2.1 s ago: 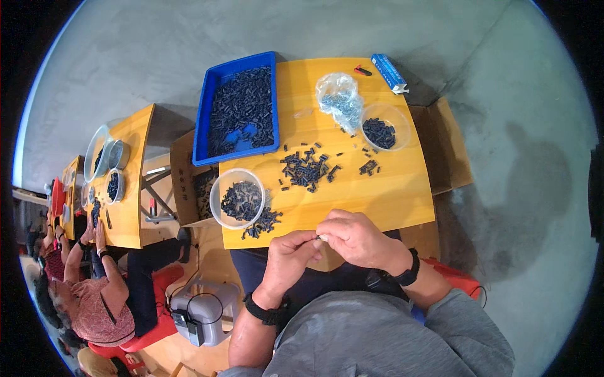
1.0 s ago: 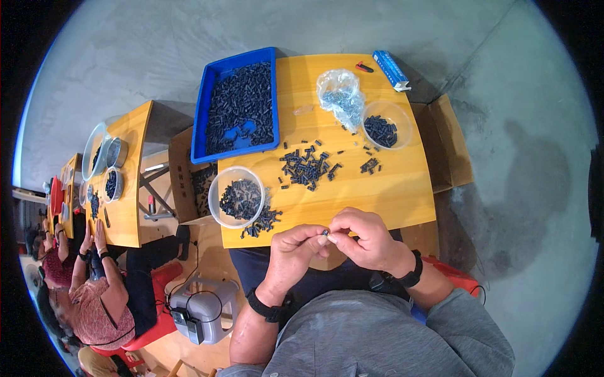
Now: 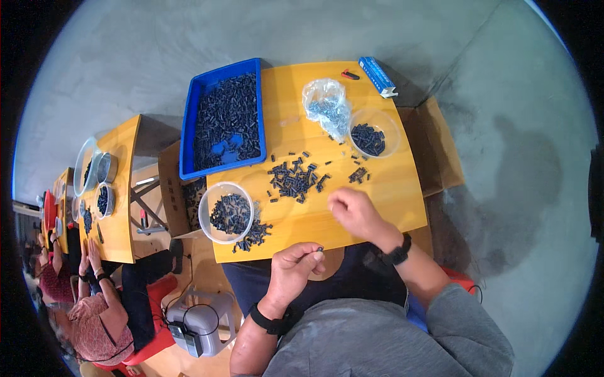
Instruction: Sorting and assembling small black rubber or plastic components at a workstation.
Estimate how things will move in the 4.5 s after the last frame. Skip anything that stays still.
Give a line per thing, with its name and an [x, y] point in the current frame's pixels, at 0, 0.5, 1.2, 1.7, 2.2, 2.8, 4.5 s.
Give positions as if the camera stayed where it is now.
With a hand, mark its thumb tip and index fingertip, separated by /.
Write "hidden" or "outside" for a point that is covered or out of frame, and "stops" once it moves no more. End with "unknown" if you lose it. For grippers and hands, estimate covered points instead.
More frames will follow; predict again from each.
small black plastic insert: hidden hidden [331, 197] [316, 244] [314, 247] hidden hidden
left hand: [318, 255]/[322, 252] [312, 256]/[314, 253] [310, 249]/[313, 244] [313, 257]/[318, 251] [313, 256]/[317, 249] [313, 253]/[316, 247] [330, 270]/[339, 262]
right hand: [333, 205]/[332, 205] [331, 179]/[328, 174] [335, 198]/[330, 194] [324, 244]/[318, 240] [320, 247]/[317, 243] [322, 249]/[314, 244] [319, 249]/[336, 277]

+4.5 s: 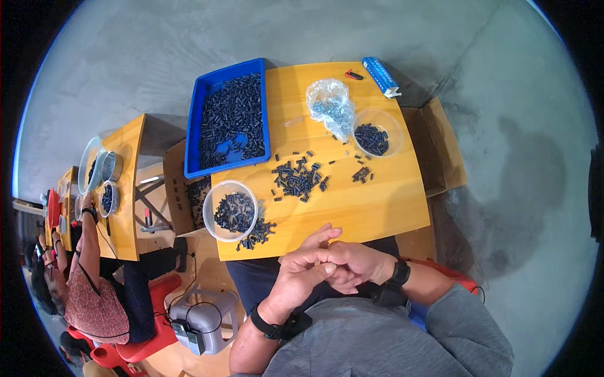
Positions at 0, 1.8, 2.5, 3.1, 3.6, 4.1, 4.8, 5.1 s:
small black plastic housing: hidden [321, 185] [320, 209] [309, 238] hidden hidden [308, 244] [310, 243]
left hand: [334, 267]/[343, 259] [307, 250]/[306, 245] [305, 241]/[305, 233] [306, 233]/[308, 227] [302, 237]/[305, 235] [307, 247]/[311, 245] stops
right hand: [323, 246]/[340, 274] [329, 188]/[323, 181] [326, 212]/[321, 208] [313, 233]/[310, 231] [349, 172]/[349, 168] [351, 155]/[352, 157] [351, 176]/[351, 176] [347, 176]/[346, 175]

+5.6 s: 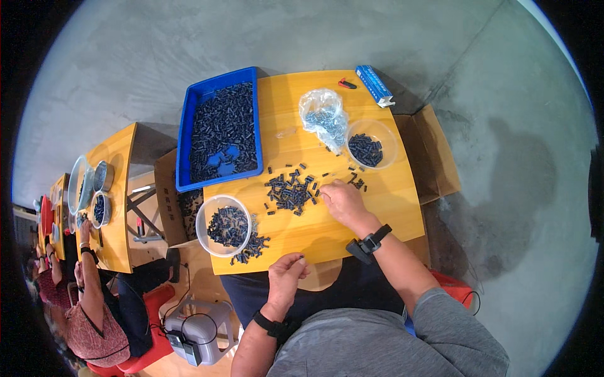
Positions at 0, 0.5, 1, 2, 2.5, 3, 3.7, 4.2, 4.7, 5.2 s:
tiny metal spring: hidden [320, 218] [310, 259] [319, 258] [322, 251] [320, 259] [327, 254] [325, 256] [325, 252] [324, 249]
left hand: [303, 261]/[304, 257] [303, 256]/[305, 249] [308, 264]/[311, 258] [308, 271]/[311, 267] stops
right hand: [324, 195]/[328, 195] [325, 217]/[323, 220] [322, 258]/[312, 258] [326, 255]/[319, 256] [329, 247]/[321, 253] [330, 256]/[324, 257] [338, 253]/[330, 250] [335, 256]/[325, 253] [334, 253]/[324, 247] [334, 248]/[325, 247]

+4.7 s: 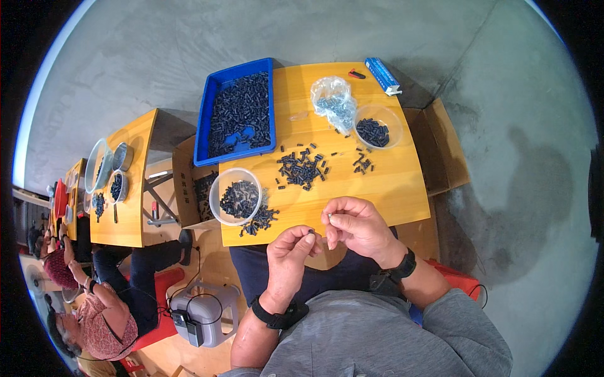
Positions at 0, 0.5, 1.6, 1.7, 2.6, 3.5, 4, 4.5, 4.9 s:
small black plastic housing: [311, 232] [311, 232] [318, 238] [318, 238] [318, 233] [322, 229] [321, 234] [325, 236] [317, 238]
tiny metal spring: [328, 216] [327, 214] [319, 237] [320, 237] hidden hidden hidden hidden hidden
left hand: [310, 235]/[313, 233] [310, 235]/[313, 232] [318, 243]/[319, 238] [319, 243]/[320, 238] [321, 238]/[324, 235] [320, 234]/[323, 230] [321, 240]/[324, 235] [326, 241]/[330, 239] [316, 243]/[320, 241]
right hand: [337, 217]/[327, 211] [337, 213]/[328, 211] [329, 234]/[321, 237] [329, 235]/[321, 237] [327, 233]/[321, 230] [331, 231]/[327, 226] [329, 236]/[326, 233] [333, 239]/[329, 235] [326, 238]/[324, 235]

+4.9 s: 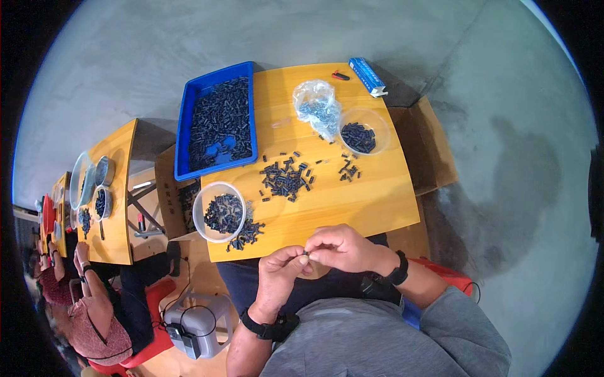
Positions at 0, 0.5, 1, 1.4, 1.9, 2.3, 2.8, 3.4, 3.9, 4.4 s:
small black plastic housing: [306, 253] [303, 253] [304, 249] [303, 244] [304, 248] [305, 251] [307, 252] [310, 249] [313, 246] [319, 255]
small black plastic insert: hidden hidden hidden [339, 184] [312, 238] [307, 249] [308, 251] hidden hidden hidden
left hand: [305, 257]/[309, 255] [301, 256]/[304, 254] [302, 254]/[305, 251] [303, 249]/[306, 247] [301, 253]/[305, 250] [305, 257]/[310, 253] [306, 257]/[311, 253] [310, 253]/[316, 249] [314, 251]/[318, 247] [319, 260]/[320, 253]
right hand: [315, 254]/[313, 250] [349, 181]/[344, 176] [348, 181]/[348, 182] [342, 185]/[341, 183] [317, 240]/[312, 236] [314, 248]/[309, 247] [314, 248]/[311, 249] [317, 249]/[313, 244] [321, 246]/[315, 241] [318, 237]/[322, 271]

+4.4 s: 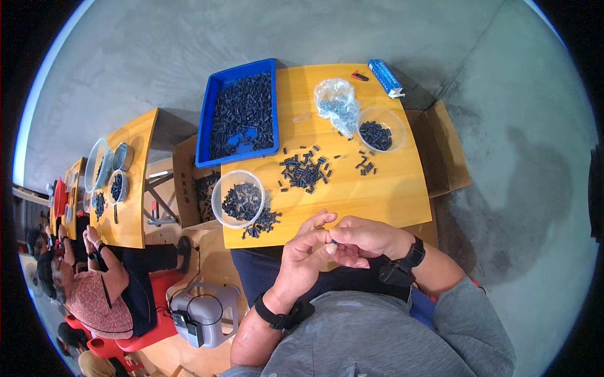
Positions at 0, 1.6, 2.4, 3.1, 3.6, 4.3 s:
small black plastic housing: hidden [326, 181] [328, 182] [314, 224] [314, 231] [313, 229]
left hand: [334, 247]/[335, 241] [311, 244]/[310, 237] [308, 237]/[308, 233] [313, 230]/[316, 220] [312, 235]/[316, 233] [312, 233]/[315, 228]
right hand: [335, 223]/[336, 258] [361, 151]/[361, 148] [335, 185]/[330, 181] [320, 227]/[316, 225] [351, 163]/[350, 160] [346, 175]/[344, 175]

